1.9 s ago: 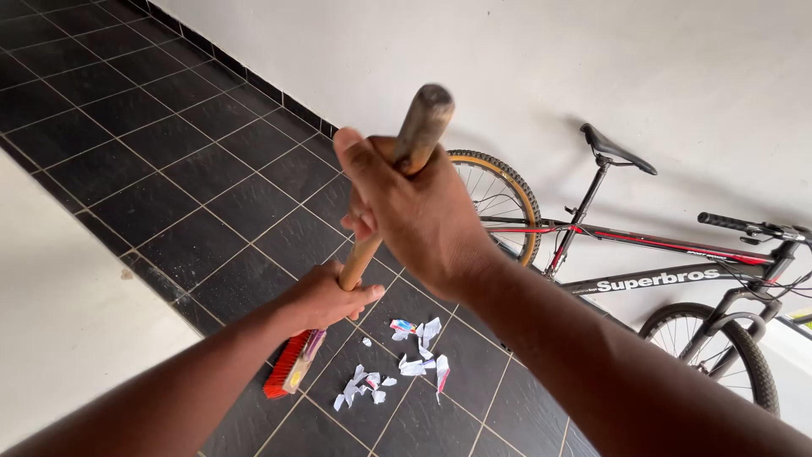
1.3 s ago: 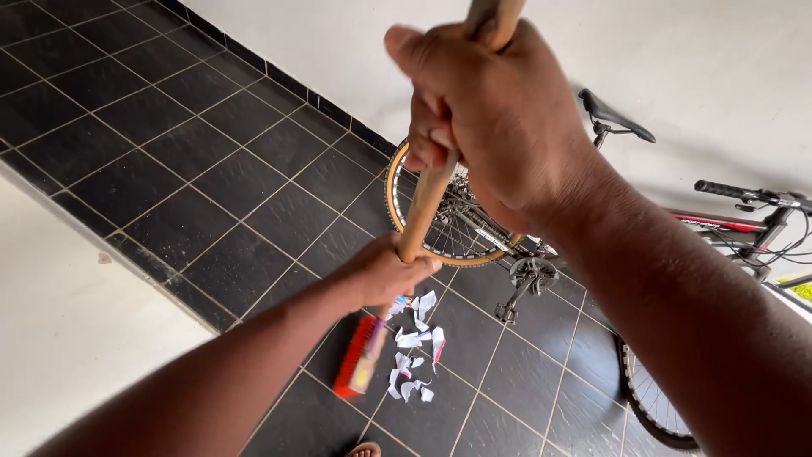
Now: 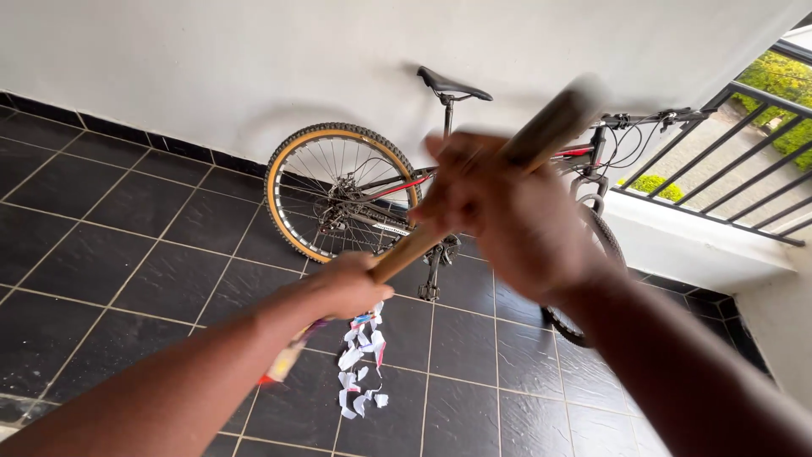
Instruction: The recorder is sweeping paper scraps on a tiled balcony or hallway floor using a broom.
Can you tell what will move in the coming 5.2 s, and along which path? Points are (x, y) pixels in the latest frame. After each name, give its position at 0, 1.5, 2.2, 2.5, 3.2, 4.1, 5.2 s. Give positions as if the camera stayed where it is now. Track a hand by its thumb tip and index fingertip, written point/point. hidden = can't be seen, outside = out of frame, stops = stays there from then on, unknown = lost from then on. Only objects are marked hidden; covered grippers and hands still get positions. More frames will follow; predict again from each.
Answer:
wooden broom with red bristles: (384, 269) (393, 263) (393, 267) (390, 292) (380, 300) (350, 331) (212, 394)
pile of white paper scraps: (363, 358) (367, 338) (409, 344) stops
left hand: (389, 293)/(373, 291) (388, 292)/(379, 295) (391, 294)/(385, 297) (385, 312)/(374, 314) (381, 321)/(374, 319) (366, 348)/(353, 345) (255, 392)/(247, 383)
right hand: (444, 164)/(420, 176) (418, 157)/(424, 209) (417, 150)/(442, 197) (408, 199)/(426, 250) (341, 240)/(363, 278) (309, 289)/(327, 323) (91, 380)/(170, 414)

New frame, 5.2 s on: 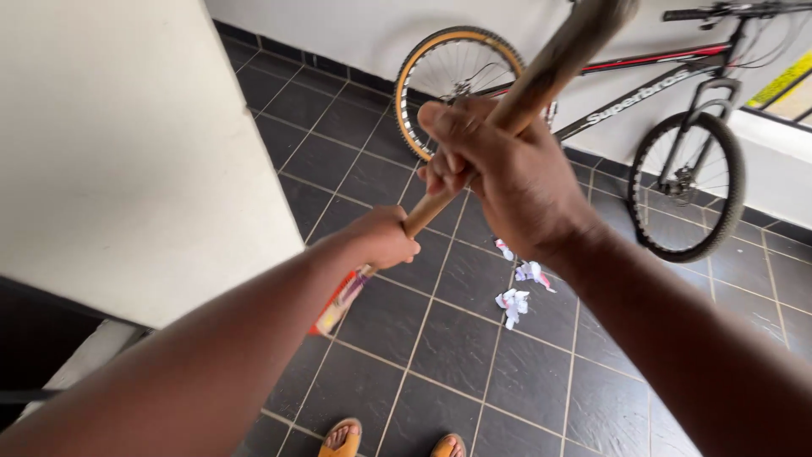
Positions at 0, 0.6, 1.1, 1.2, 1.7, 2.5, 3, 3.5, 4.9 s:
wooden broom with red bristles: (417, 220) (382, 321) (374, 357) (394, 358) (494, 344) (381, 345) (521, 405) (417, 440) outside
left hand: (416, 253)/(405, 248) (395, 343)/(384, 351) (387, 358)/(374, 366) (401, 362)/(386, 367) (504, 357)/(490, 365) (378, 341)/(366, 352) (495, 393)/(467, 395) (410, 408)/(388, 419) outside
right hand: (428, 118)/(464, 171) (358, 240)/(413, 302) (352, 298)/(409, 374) (373, 314)/(435, 391) (494, 247)/(554, 318) (392, 313)/(399, 362) (624, 392)/outside outside outside

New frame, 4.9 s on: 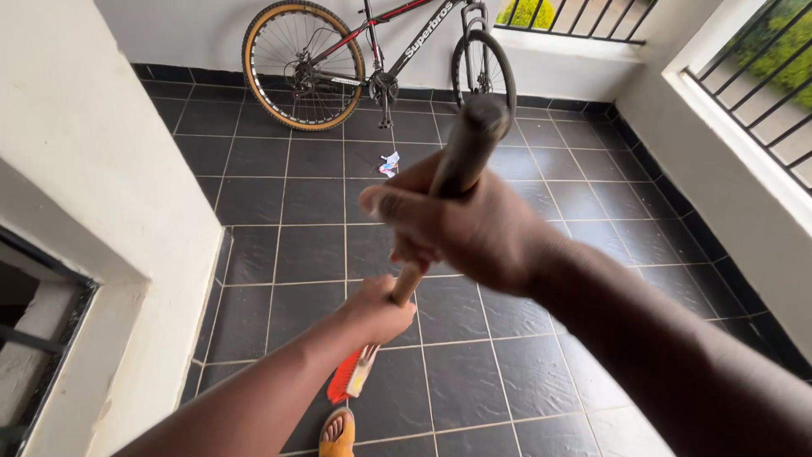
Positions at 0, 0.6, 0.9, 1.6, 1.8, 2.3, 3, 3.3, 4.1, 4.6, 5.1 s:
wooden broom with red bristles: (406, 286) (255, 404) (330, 407) (385, 449) outside outside outside outside outside outside outside
left hand: (410, 305)/(402, 301) (271, 404)/(258, 421) (340, 408)/(326, 418) (384, 422)/(377, 437) outside (420, 443)/outside outside outside outside outside outside
right hand: (377, 213)/(370, 224) (210, 329)/(285, 375) (302, 325)/(384, 381) (427, 367)/outside outside outside outside outside outside unknown

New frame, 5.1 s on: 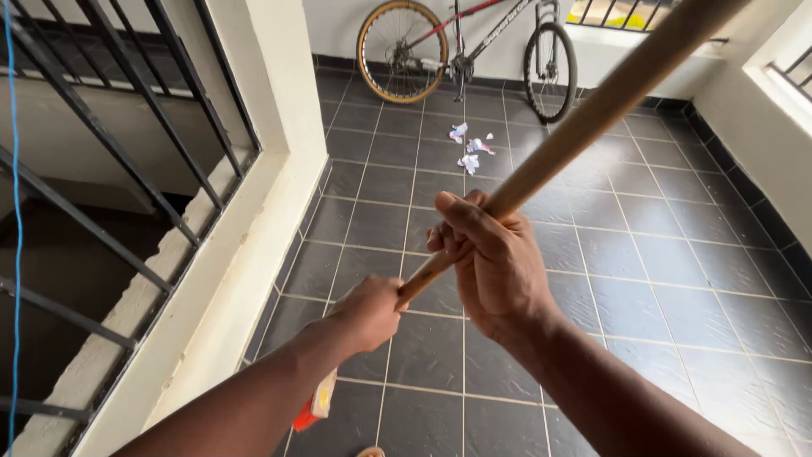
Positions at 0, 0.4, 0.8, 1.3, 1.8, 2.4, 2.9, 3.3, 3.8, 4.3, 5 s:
wooden broom with red bristles: (438, 264) (464, 200) (461, 145) (388, 115) (389, 85) (395, 80) (378, 62) (334, 76) (298, 108) (287, 150) (255, 206)
left hand: (403, 312)/(405, 309) (403, 265)/(409, 260) (386, 198)/(395, 204) (346, 157)/(349, 167) (356, 126)/(359, 131) (353, 133)/(352, 144) (349, 133)/(341, 140) (317, 150)/(310, 161) (286, 186)/(277, 187) (274, 219)/(272, 222) (243, 269)/(237, 268)
right hand: (445, 202)/(462, 233) (423, 189)/(434, 207) (407, 118)/(424, 148) (341, 99)/(347, 108) (351, 63)/(359, 77) (356, 49)/(353, 72) (344, 51)/(342, 64) (302, 70)/(298, 85) (260, 106)/(259, 123) (242, 147)/(243, 168) (200, 218)/(202, 238)

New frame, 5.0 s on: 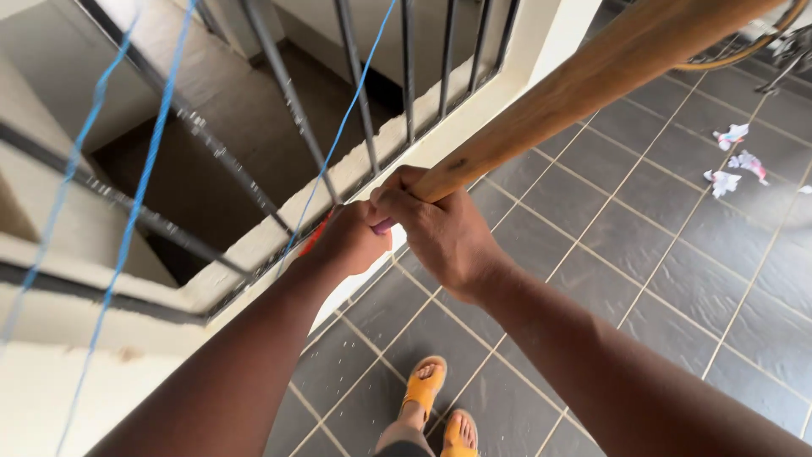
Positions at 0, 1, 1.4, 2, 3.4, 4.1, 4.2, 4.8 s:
wooden broom with red bristles: (434, 185) (487, 417) (552, 445) (599, 394) (572, 297) (641, 256) (581, 258) (712, 242)
left hand: (388, 231)/(383, 226) (396, 410)/(389, 408) (451, 452)/(445, 452) (508, 409)/(501, 415) (544, 320)/(547, 330) (564, 297)/(561, 299) (529, 281)/(531, 284) (682, 307)/(678, 298)
right hand: (385, 195)/(376, 213) outside outside (579, 425)/(552, 417) (589, 245)/(597, 295) outside/(788, 230) (667, 193)/(665, 248) (776, 169)/(786, 202)

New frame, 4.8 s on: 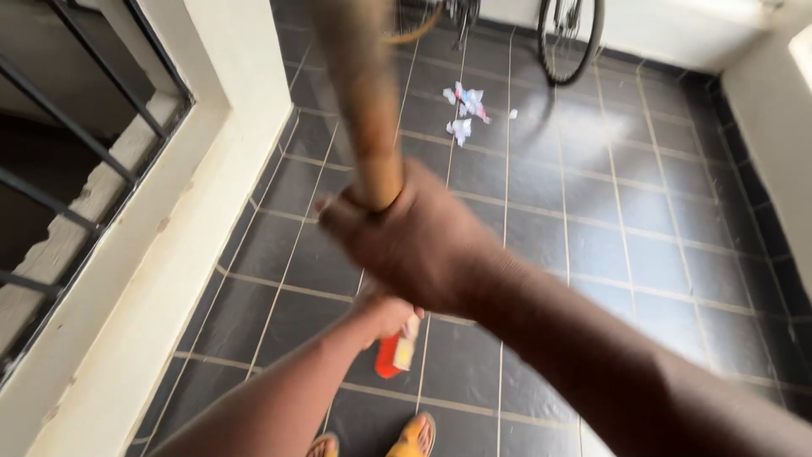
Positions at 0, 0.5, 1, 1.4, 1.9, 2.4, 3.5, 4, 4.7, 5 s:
wooden broom with red bristles: (384, 254) (285, 193) (333, 187) (376, 138) (397, 135) (467, 92) (419, 40) (412, 29) outside (445, 35)
left hand: (421, 301)/(419, 289) (344, 244)/(341, 239) (325, 216)/(322, 220) (378, 188)/(386, 180) (364, 173)/(363, 177) (457, 143)/(457, 144) (453, 110)/(453, 109) (433, 77)/(432, 77) (462, 75)/(469, 72) (444, 81)/(443, 85)
right hand: (321, 209)/(354, 238) (184, 142)/(244, 173) (293, 160)/(313, 166) (329, 86)/(343, 100) (384, 68)/(398, 86) (449, 28)/(473, 31) outside outside outside outside

